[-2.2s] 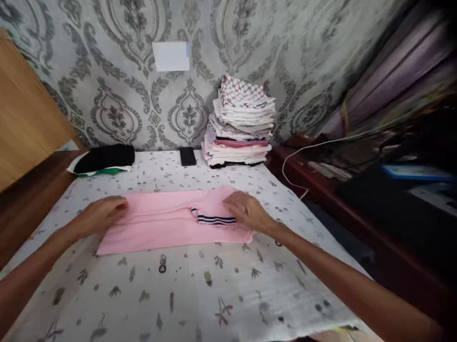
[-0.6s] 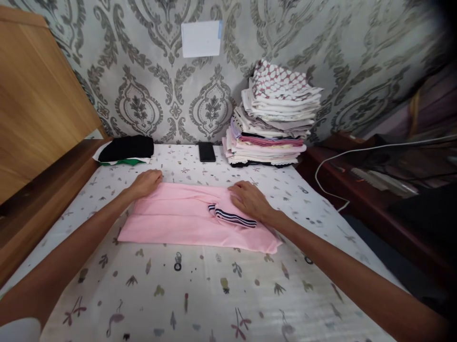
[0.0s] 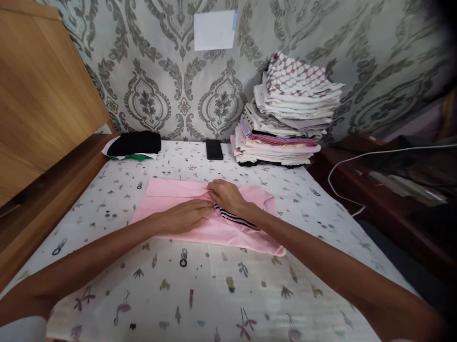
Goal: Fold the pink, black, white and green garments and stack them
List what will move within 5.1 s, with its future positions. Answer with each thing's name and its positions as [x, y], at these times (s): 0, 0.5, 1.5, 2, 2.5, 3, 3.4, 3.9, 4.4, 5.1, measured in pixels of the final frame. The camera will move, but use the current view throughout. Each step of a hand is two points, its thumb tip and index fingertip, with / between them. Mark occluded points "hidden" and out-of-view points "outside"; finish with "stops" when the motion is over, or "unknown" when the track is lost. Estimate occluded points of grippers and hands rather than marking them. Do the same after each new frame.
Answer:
pink shirt with striped trim: [206, 215] [207, 214] [205, 212] [205, 212] [205, 212] [208, 213] [209, 212] [225, 217] [227, 217] [229, 215]
left hand: [209, 217]/[217, 211] [202, 215]/[203, 192] [173, 200]/[168, 183] [201, 250]/[210, 220] [167, 243]/[180, 223] [156, 179]/[154, 175] [158, 175]/[153, 172] [208, 184]/[200, 180] [202, 179]/[200, 180] [193, 261]/[209, 243]
right hand: [212, 191]/[209, 195] [209, 193]/[205, 195] [230, 193]/[233, 184] [217, 235]/[211, 218] [236, 257]/[225, 238] [134, 250]/[139, 237] [148, 225]/[146, 227] [192, 240]/[197, 238] [193, 241]/[197, 240] [200, 212]/[194, 209]

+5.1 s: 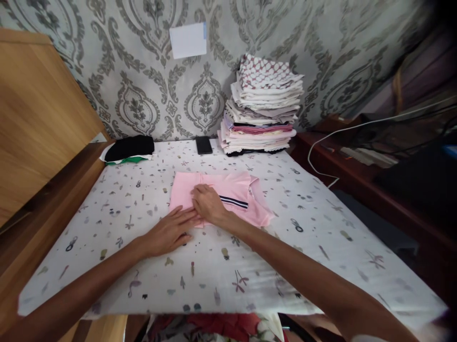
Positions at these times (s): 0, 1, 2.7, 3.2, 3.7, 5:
pink shirt with striped trim: [220, 198] [216, 200] [216, 198] [216, 200] [219, 200] [249, 198]
left hand: [192, 238]/[204, 222] [189, 214]/[186, 219] [203, 216]/[201, 221] [181, 197]/[182, 194] [186, 189]/[179, 190] [258, 197]/[251, 181]
right hand: [194, 198]/[190, 197] [207, 189]/[204, 190] [204, 177]/[201, 179] [204, 169]/[200, 165] [207, 170]/[200, 169] [267, 167]/[256, 160]

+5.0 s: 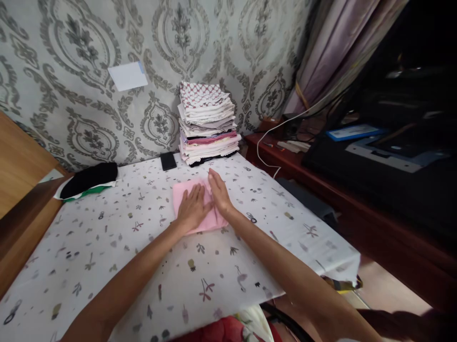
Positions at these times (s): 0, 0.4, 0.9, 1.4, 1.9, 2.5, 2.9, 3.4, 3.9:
left hand: [213, 201]/[207, 187] [194, 194]/[201, 187] [202, 186]/[207, 181] [191, 195]/[194, 186] [187, 227]/[192, 211] [171, 230]/[177, 221] [174, 193]/[171, 191] [179, 189]/[176, 188] [180, 185]/[176, 188]
right hand: [209, 174]/[205, 169] [185, 196]/[191, 182] [183, 207]/[194, 189] [193, 201]/[193, 193] [191, 202]/[192, 195] [191, 204]/[192, 195] [180, 222]/[180, 208] [179, 239]/[178, 218] [180, 238]/[177, 218]

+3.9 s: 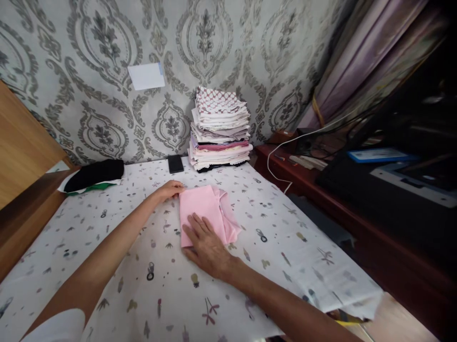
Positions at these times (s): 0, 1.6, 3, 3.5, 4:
pink shirt with striped trim: [206, 215] [225, 188] [216, 97] hidden hidden
left hand: [187, 191]/[182, 193] [199, 170]/[200, 171] [206, 93]/[198, 92] [178, 176]/[177, 174] [113, 179]/[112, 172]
right hand: [184, 248]/[182, 226] [244, 175]/[241, 173] [232, 84]/[232, 81] unknown

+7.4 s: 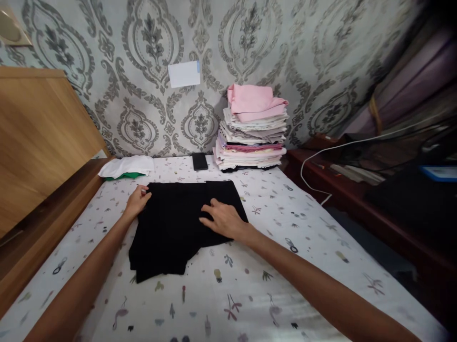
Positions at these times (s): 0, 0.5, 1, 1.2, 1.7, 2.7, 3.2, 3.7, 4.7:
black T-shirt: [184, 220] [196, 217] [197, 219] [197, 219] [203, 213] [211, 213] [211, 213] [211, 213] [205, 221]
left hand: [151, 193]/[148, 190] [151, 200]/[154, 198] [166, 207]/[170, 206] [171, 208]/[177, 202] [175, 176]/[175, 165] [215, 228]/[222, 214] [228, 296]/[246, 278] unknown
right hand: [207, 213]/[205, 207] [268, 201]/[269, 207] [228, 216]/[223, 217] [231, 207]/[224, 200] [247, 173]/[243, 169] [251, 218]/[250, 220] [264, 248]/[274, 260] [172, 283]/[162, 263] [168, 280]/[166, 285]

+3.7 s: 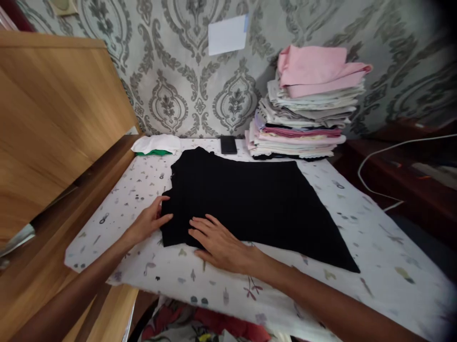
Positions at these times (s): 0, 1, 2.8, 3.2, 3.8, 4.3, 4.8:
black T-shirt: [243, 201] [236, 203] [231, 197] [234, 187] [240, 187] [232, 187] [235, 187]
right hand: [195, 253]/[187, 234] [192, 250]/[190, 254] [331, 228]/[327, 227] [322, 208]/[335, 220] [324, 210]/[328, 217] [328, 209]/[327, 216] [329, 211]/[330, 211]

